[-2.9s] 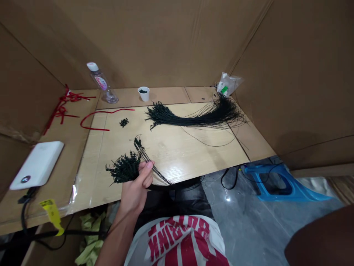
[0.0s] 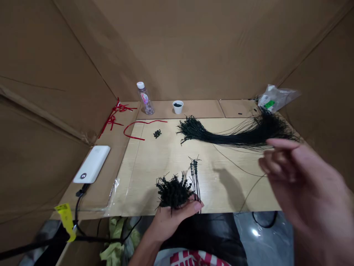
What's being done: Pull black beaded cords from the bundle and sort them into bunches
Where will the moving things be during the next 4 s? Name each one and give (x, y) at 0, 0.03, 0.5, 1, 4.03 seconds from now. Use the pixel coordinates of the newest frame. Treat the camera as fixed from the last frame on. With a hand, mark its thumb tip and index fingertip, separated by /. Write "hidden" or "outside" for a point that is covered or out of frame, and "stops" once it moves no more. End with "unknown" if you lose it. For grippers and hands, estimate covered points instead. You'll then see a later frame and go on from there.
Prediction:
single thin black cord: (252, 189) (254, 187) (206, 154) (197, 165) (205, 166)
left hand: (201, 204)/(193, 199) (200, 204)/(193, 198) (198, 200)/(193, 196) (207, 201)/(205, 196) (209, 202)/(205, 200)
right hand: (292, 147)/(272, 142) (305, 140)/(285, 134) (198, 165)/(200, 173) (193, 181)/(193, 190) (210, 170)/(208, 177)

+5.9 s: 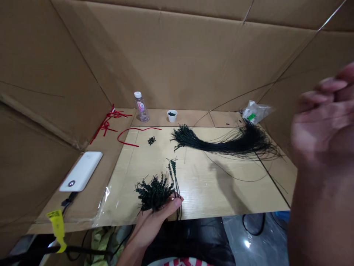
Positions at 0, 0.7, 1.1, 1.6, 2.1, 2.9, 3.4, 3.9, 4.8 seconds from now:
bundle of black beaded cords: (155, 194) (164, 191) (166, 185) (169, 185) (186, 183) (187, 179) (186, 178) (190, 184) (222, 191)
single thin black cord: (232, 100) (200, 158) (206, 158) stops
left hand: (178, 199)/(176, 198) (189, 197)/(184, 197) (190, 189)/(187, 194) (196, 192)/(189, 193) (217, 194)/(206, 197) (128, 114)/(128, 113) (140, 148)/(141, 149) (150, 156)/(153, 155) (191, 154)/(185, 169)
right hand: (350, 77)/(321, 81) (224, 170)/(236, 166) (189, 202)/(186, 213) (197, 198)/(188, 203) (172, 258)/(162, 222) (245, 212)/(236, 200) (235, 183)/(230, 178) (251, 179)/(245, 168) (188, 175)/(186, 179)

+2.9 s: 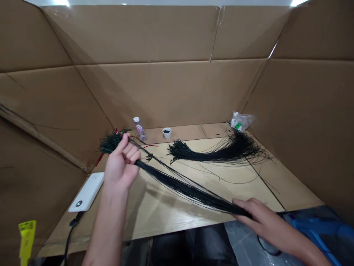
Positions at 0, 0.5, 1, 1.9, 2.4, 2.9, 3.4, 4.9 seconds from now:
bundle of black beaded cords: (174, 185) (180, 190) (184, 197) (214, 203) (214, 193) (208, 187) (210, 160) (218, 170)
left hand: (127, 138)/(128, 138) (140, 165)/(140, 165) (149, 171)/(151, 170) (182, 165)/(179, 179) (181, 159)/(182, 164) (174, 154)/(174, 162) (177, 140)/(181, 143) (166, 159)/(166, 163)
right hand: (234, 214)/(228, 204) (230, 189)/(225, 185) (238, 182)/(231, 173) (183, 185)/(182, 190) (185, 177)/(185, 176) (194, 183)/(197, 187) (213, 167)/(220, 169) (181, 151)/(180, 152)

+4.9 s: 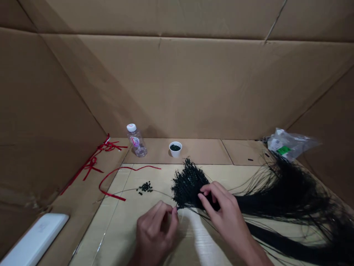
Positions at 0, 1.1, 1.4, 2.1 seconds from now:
left hand: (174, 208)/(174, 219) (172, 210)/(173, 212) (189, 227)/(187, 204) (195, 252)/(189, 242)
right hand: (202, 193)/(201, 195) (195, 207)/(191, 206) (196, 220)/(194, 222) (192, 244)/(195, 254)

